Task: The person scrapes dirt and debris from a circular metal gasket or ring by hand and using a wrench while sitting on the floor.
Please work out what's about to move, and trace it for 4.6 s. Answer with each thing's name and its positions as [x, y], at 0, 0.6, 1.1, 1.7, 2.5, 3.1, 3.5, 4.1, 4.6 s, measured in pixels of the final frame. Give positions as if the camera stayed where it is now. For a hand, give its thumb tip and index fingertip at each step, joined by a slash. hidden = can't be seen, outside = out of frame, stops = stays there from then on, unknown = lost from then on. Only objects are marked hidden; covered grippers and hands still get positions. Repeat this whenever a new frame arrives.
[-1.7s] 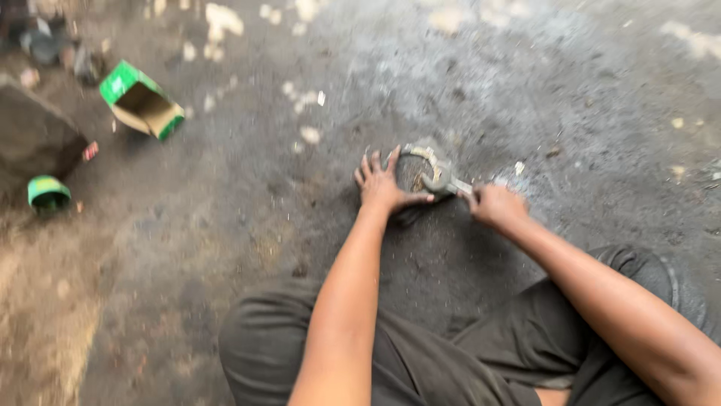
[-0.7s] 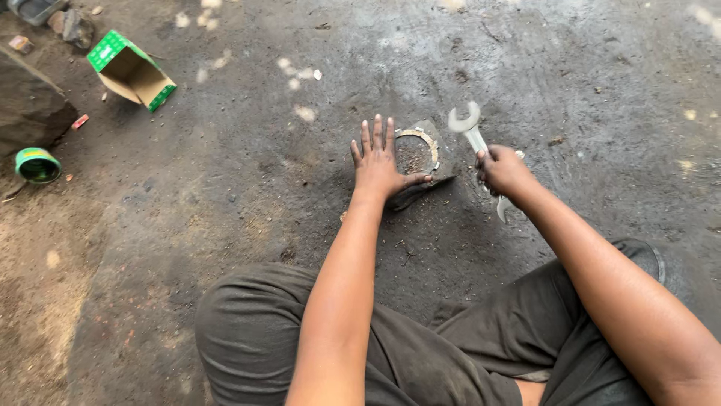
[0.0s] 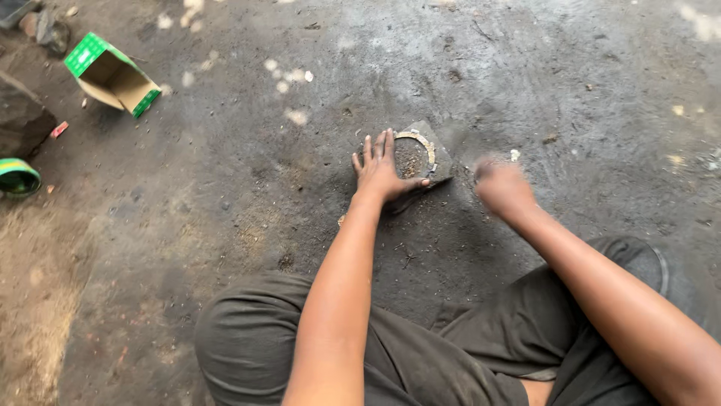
silver open-ended wrench: [496, 175] [497, 151] [482, 174] [480, 173] [507, 159] [482, 142] [495, 124] [480, 174] [493, 157]
notched metal ring: [409, 158] [406, 163] [410, 169] [407, 168] [407, 168] [414, 159] [413, 153] [411, 164] [417, 171]
left hand: [427, 190]/[385, 131] [425, 196]/[383, 137] [428, 192]/[387, 129] [427, 191]/[388, 128] [423, 204]/[387, 133] [420, 199]/[387, 131] [421, 197]/[389, 129] [419, 198]/[389, 130] [417, 205]/[406, 132]
right hand: [484, 179]/[476, 176] [493, 152]/[489, 167] [477, 178]/[476, 175] [478, 177]/[477, 174] [498, 166]/[503, 163] [465, 154]/[479, 154] [485, 139]/[486, 144] [466, 179]/[481, 176] [473, 158]/[485, 165]

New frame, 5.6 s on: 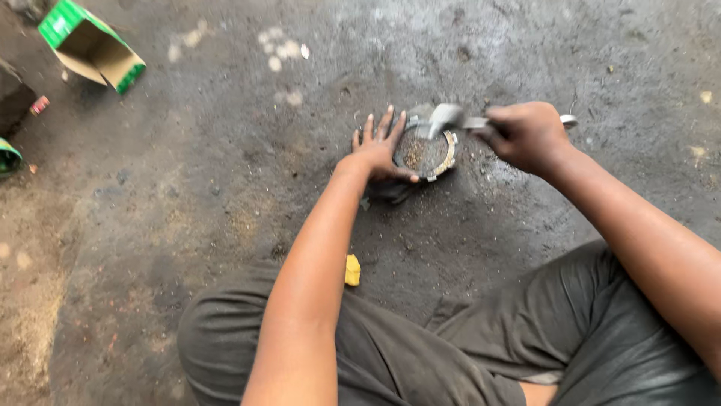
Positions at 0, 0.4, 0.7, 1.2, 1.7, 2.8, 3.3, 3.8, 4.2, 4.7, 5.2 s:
silver open-ended wrench: [499, 123] [507, 124] [529, 149] [533, 152] [520, 150] [489, 159] [491, 159] [499, 133] [514, 128] [505, 156] [525, 139]
notched metal ring: [426, 151] [427, 155] [432, 138] [421, 141] [422, 144] [423, 153] [427, 154] [428, 151] [429, 155] [433, 154] [445, 165]
left hand: [415, 189]/[404, 117] [415, 188]/[404, 116] [419, 179]/[403, 112] [430, 160]/[404, 102] [424, 176]/[406, 111] [415, 185]/[413, 112] [412, 187]/[413, 117] [412, 189]/[415, 119] [414, 187]/[419, 117] [419, 185]/[423, 121] [414, 179]/[424, 126]
right hand: [477, 141]/[492, 142] [477, 143]/[487, 142] [497, 165]/[516, 159] [502, 163]/[516, 156] [491, 163]/[508, 159] [470, 157]/[478, 155] [471, 152]/[471, 156] [475, 147]/[489, 150] [494, 122]/[500, 135] [480, 150]/[487, 158] [505, 129]/[514, 141]

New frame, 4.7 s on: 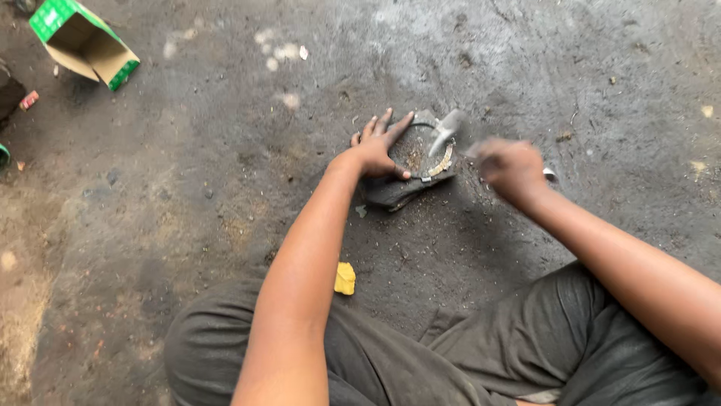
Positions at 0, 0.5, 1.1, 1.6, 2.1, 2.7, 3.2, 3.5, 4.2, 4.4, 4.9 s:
silver open-ended wrench: [493, 155] [515, 137] [559, 178] [583, 223] [548, 213] [513, 190] [507, 181] [499, 177] [509, 179] [507, 176] [487, 163]
notched metal ring: [421, 150] [433, 162] [435, 182] [463, 229] [402, 184] [395, 159] [404, 151] [409, 155] [417, 177] [420, 173] [408, 163]
left hand: [407, 182]/[411, 116] [402, 176]/[412, 121] [404, 197]/[422, 187] [436, 235]/[455, 226] [401, 187]/[410, 178] [394, 194]/[393, 129] [419, 193]/[386, 120] [424, 197]/[396, 120] [437, 187]/[387, 120] [436, 215]/[417, 129] [435, 196]/[391, 123]
right hand: [469, 147]/[475, 156] [495, 127]/[503, 139] [539, 160]/[546, 178] [564, 206]/[572, 222] [524, 202]/[542, 213] [489, 189]/[506, 193] [487, 181]/[498, 183] [493, 179]/[502, 184] [497, 175]/[498, 183] [499, 174]/[505, 180] [476, 156]/[486, 162]

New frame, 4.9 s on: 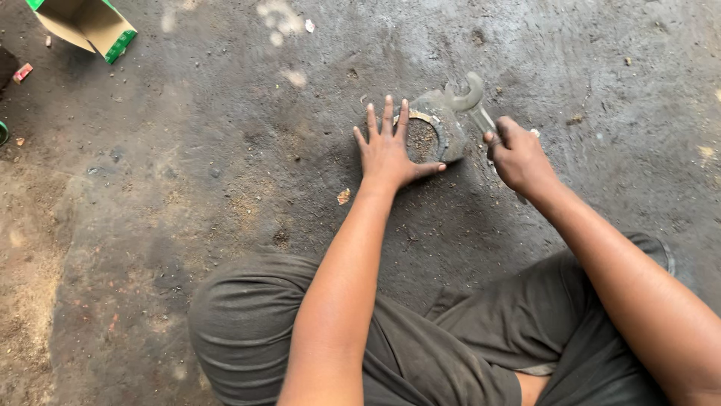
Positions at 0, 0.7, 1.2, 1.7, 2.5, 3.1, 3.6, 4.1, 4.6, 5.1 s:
silver open-ended wrench: [496, 139] [485, 111] [476, 139] [487, 105] [511, 140] [485, 148] [505, 105] [489, 125] [497, 128] [489, 125]
right hand: [486, 131]/[495, 138] [478, 120]/[486, 126] [473, 137]/[482, 133] [478, 125]/[480, 129] [505, 135]/[501, 145] [483, 135]/[480, 140] [486, 115]/[487, 125] [481, 125]/[488, 128] [490, 116]/[488, 123] [483, 123]/[488, 128]

